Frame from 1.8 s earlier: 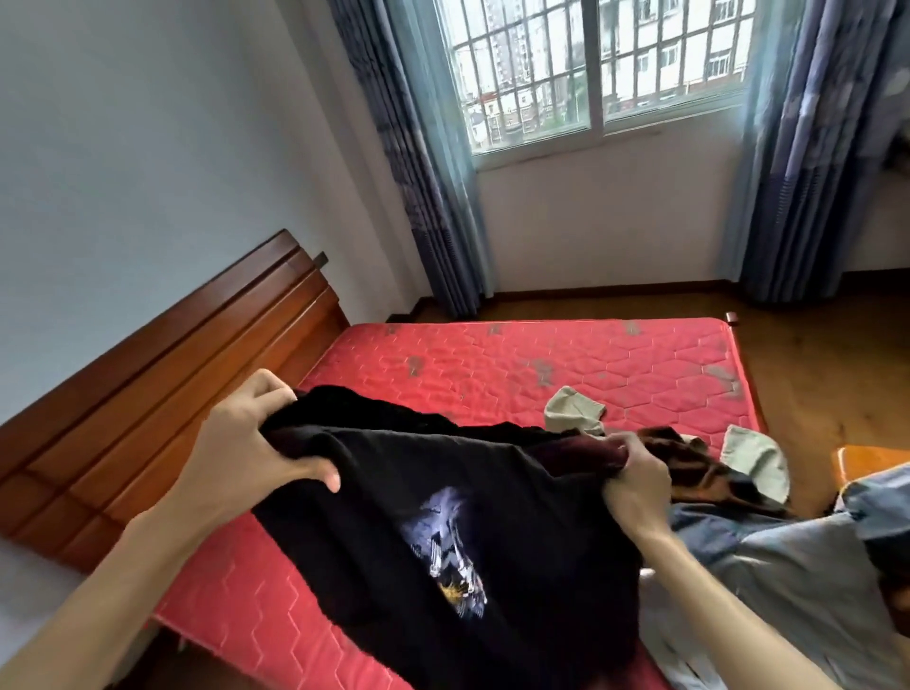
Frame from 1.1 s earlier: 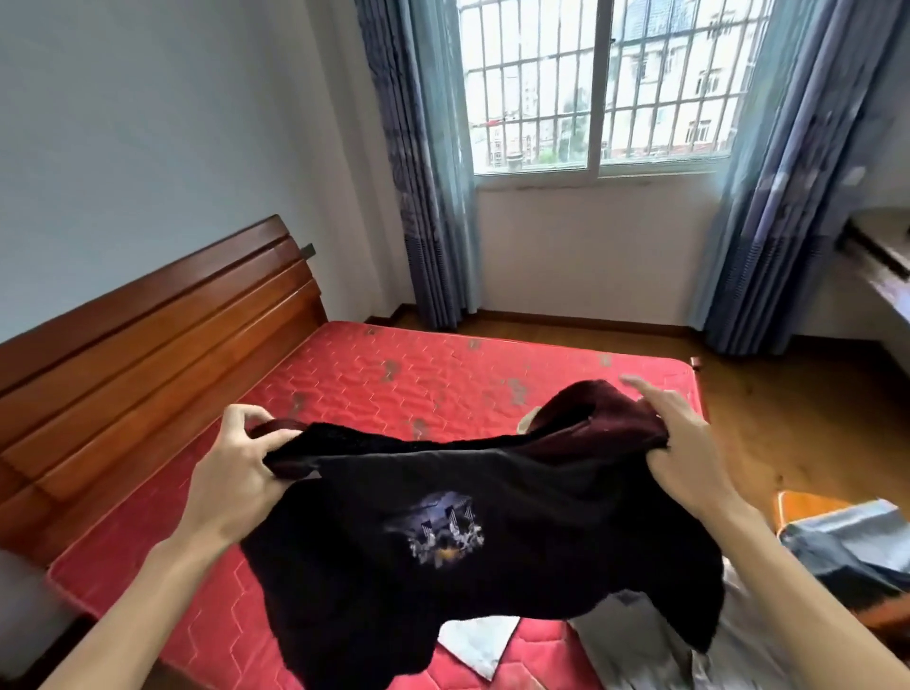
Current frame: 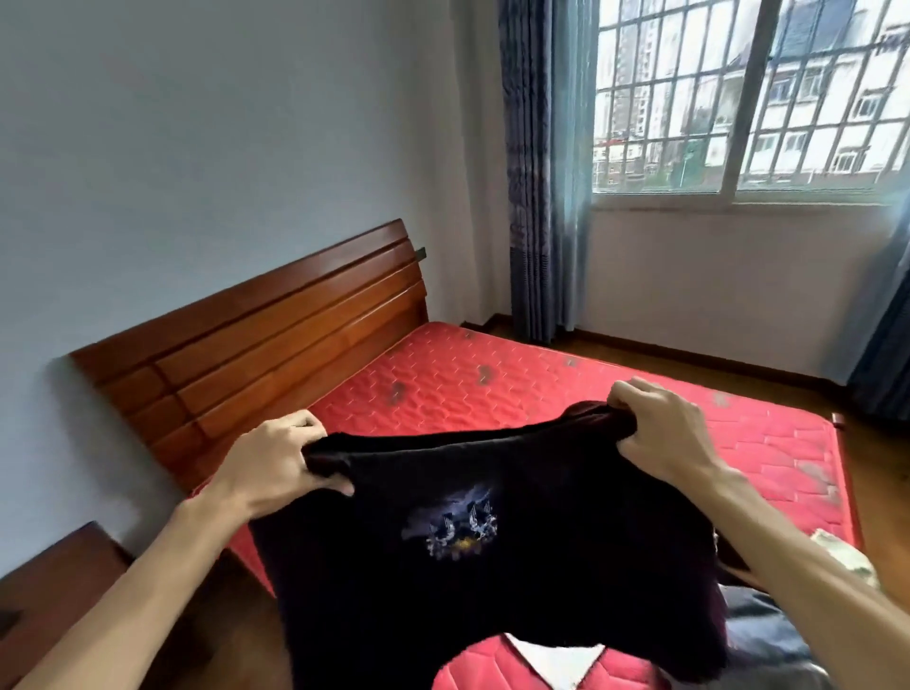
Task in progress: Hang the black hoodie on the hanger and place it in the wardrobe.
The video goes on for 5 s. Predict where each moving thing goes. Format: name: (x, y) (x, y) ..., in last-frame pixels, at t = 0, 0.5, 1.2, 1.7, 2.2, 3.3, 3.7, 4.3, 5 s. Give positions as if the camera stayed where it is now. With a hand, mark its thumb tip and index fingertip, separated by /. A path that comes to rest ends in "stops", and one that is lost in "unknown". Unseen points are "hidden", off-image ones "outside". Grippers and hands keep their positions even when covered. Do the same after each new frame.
maroon hoodie with black lining: (491, 541) outside hidden hidden hidden hidden hidden hidden hidden
left hand: (360, 491)/(326, 463) outside unknown
right hand: (629, 439)/(619, 415) (389, 522)/(397, 508) unknown

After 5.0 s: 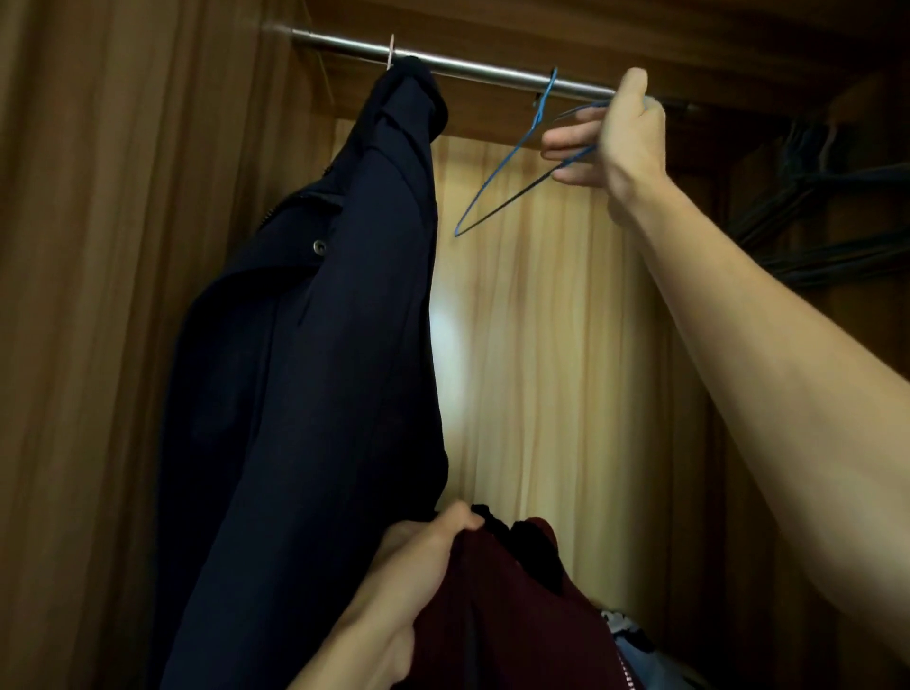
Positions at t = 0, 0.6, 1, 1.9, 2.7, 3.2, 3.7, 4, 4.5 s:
maroon hoodie with black lining: (519, 612) (518, 656) outside hidden hidden hidden hidden hidden hidden
blue wire hanger: (547, 149) (543, 114) (545, 337) hidden hidden hidden hidden hidden hidden
right hand: (635, 84)/(574, 122) (654, 97)/(603, 109) (575, 355)/(586, 397) unknown

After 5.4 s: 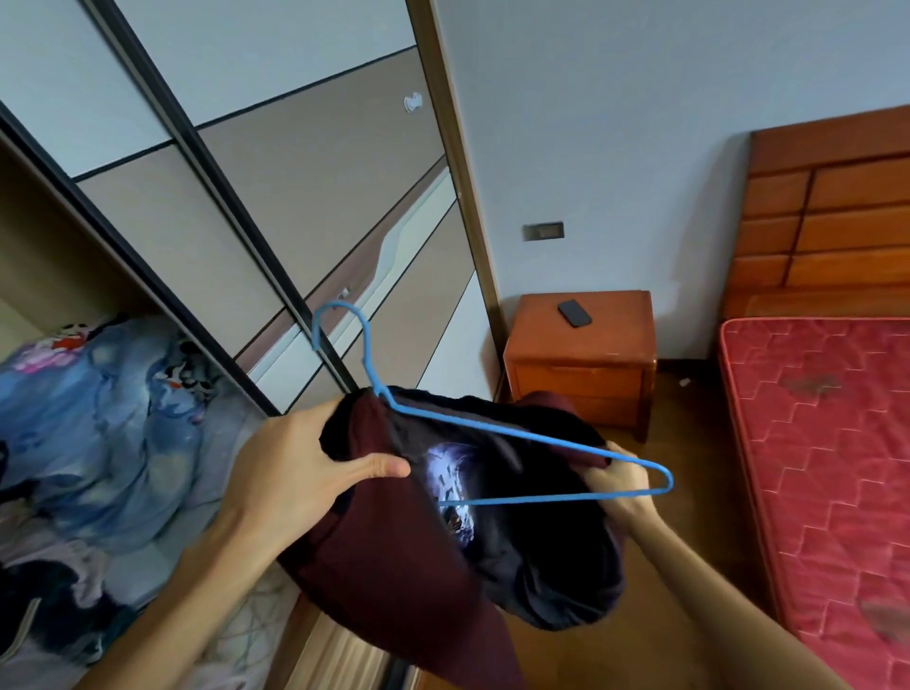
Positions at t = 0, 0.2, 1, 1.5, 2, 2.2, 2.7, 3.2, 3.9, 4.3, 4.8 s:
maroon hoodie with black lining: (455, 534) (462, 528) (434, 497) (385, 502) (367, 512) (365, 522) (334, 493) (264, 485) outside outside outside
blue wire hanger: (405, 441) (366, 438) (330, 418) (255, 442) (222, 459) (244, 455) (77, 456) outside hidden outside outside
left hand: (411, 464)/(373, 404) (369, 459)/(325, 391) (350, 426)/(302, 439) (256, 405)/(227, 467) (212, 434)/(158, 511) (270, 421)/(207, 493) (121, 418)/(90, 493) (57, 361)/(58, 400) outside outside outside
right hand: (575, 463)/(585, 464) (581, 408)/(581, 407) (468, 329)/(495, 289) (358, 375)/(374, 299) (442, 354)/(446, 343) (340, 389)/(364, 352) (349, 412)/(349, 328) (167, 429)/(212, 431) unknown

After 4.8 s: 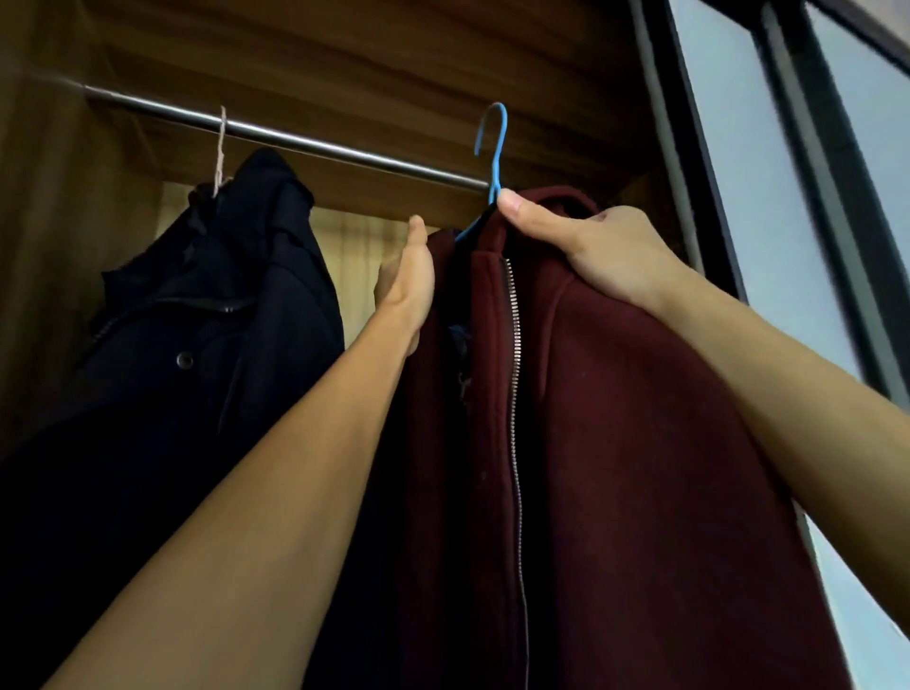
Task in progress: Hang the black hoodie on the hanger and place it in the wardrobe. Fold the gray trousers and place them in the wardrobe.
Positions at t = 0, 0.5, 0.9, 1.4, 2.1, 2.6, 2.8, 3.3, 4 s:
maroon hoodie with black lining: (569, 462) (478, 364) (466, 380) (474, 420) (502, 476) (487, 640) (487, 640) (487, 640) hidden
blue wire hanger: (493, 199) (440, 155) (433, 168) (419, 208) (388, 204) (341, 182) (341, 182) hidden hidden
left hand: (410, 211)/(436, 254) (418, 180)/(433, 215) (394, 188)/(397, 230) (399, 226)/(382, 263) (419, 235)/(415, 262) (479, 238)/(495, 256) (585, 309)/(605, 326) unknown
right hand: (495, 183)/(528, 247) (438, 160)/(465, 198) (416, 165)/(438, 192) (440, 171)/(464, 195) (476, 169)/(524, 199) (570, 254)/(636, 238) (743, 347)/(779, 293) unknown

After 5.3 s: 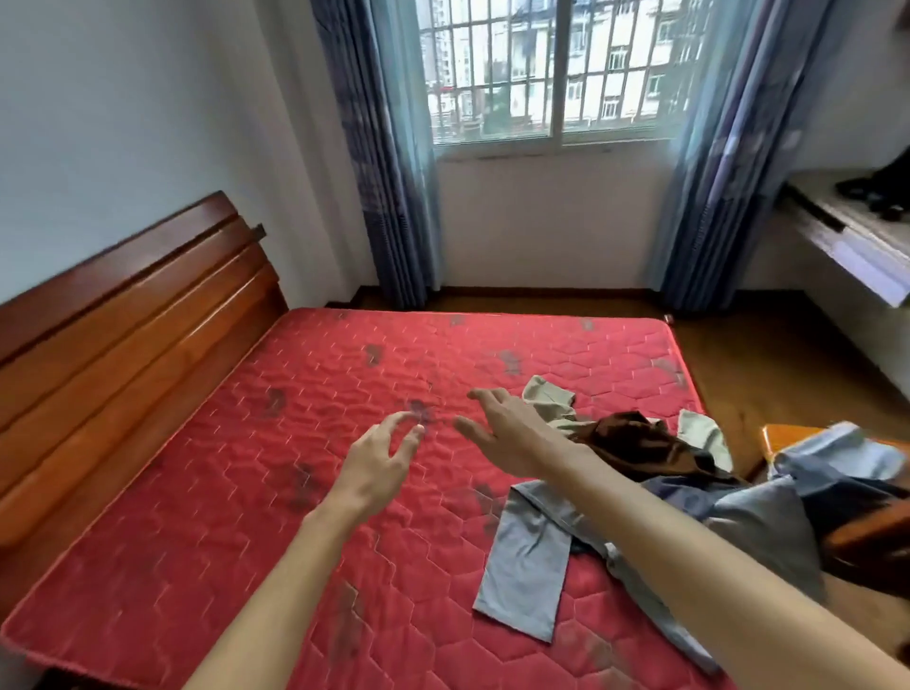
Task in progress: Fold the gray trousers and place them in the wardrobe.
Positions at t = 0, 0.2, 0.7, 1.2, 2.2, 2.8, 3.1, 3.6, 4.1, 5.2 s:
light gray trousers: (668, 548) (668, 548) (668, 548) (668, 548) (688, 576) (702, 554) (695, 535) (645, 472) (636, 407) (540, 258)
left hand: (419, 427)/(412, 411) (484, 435)/(478, 422) (627, 480)/(616, 470) (669, 568)/(659, 562) (708, 671)/(715, 651) (668, 582)/(673, 570) (639, 552)/(646, 545) (589, 415)/(596, 410) (516, 248)/(517, 242) outside
right hand: (453, 417)/(471, 390) (528, 425)/(545, 408) (696, 482)/(698, 479) (752, 580)/(752, 583) (794, 603)/(791, 594) (851, 632)/(808, 594) (815, 575)/(801, 562) (819, 470)/(821, 466) (801, 285)/(810, 277) (607, 37)/(604, 37)

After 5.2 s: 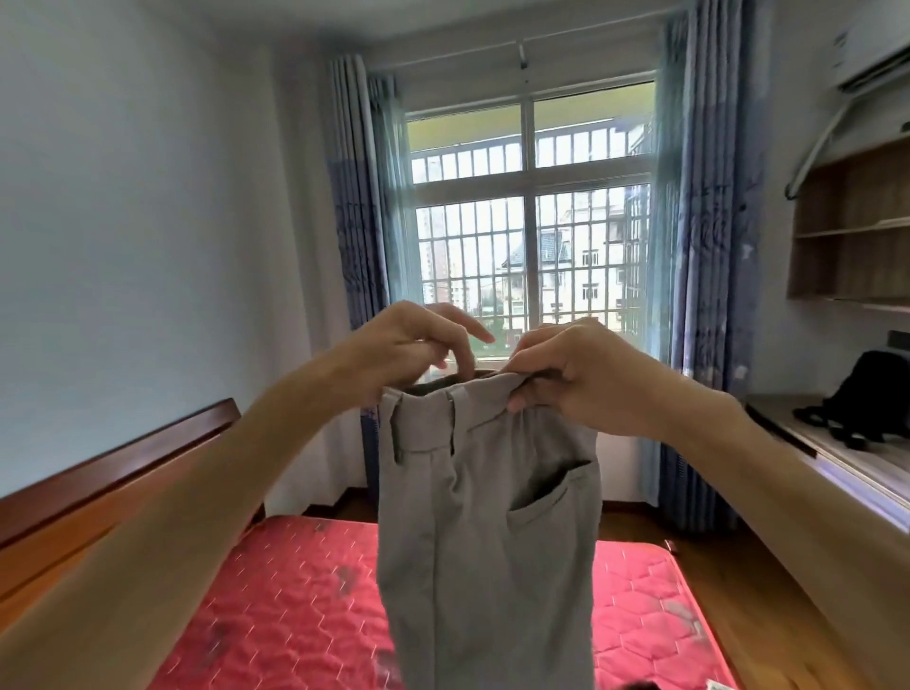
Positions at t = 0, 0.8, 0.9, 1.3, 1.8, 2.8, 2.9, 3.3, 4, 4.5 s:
light gray trousers: (491, 534) (558, 543) (548, 546) (527, 561) (526, 574) (509, 651) (509, 649) (511, 633) (569, 633) (458, 604)
left hand: (454, 357)/(474, 378) (511, 399)/(477, 380) (536, 435)/(514, 390) (500, 436)/(486, 417) (453, 424)/(421, 404) (401, 470)/(392, 536) (407, 472)/(381, 546) (404, 484)/(413, 475) outside (421, 497)/(406, 478)
right hand: (508, 401)/(507, 399) (555, 405)/(559, 403) (546, 402)/(546, 398) (550, 445)/(543, 380) (526, 434)/(566, 409) (524, 439)/(532, 426) (535, 440)/(534, 430) (554, 366)/(555, 368) (569, 357)/(573, 352) (468, 397)/(470, 406)

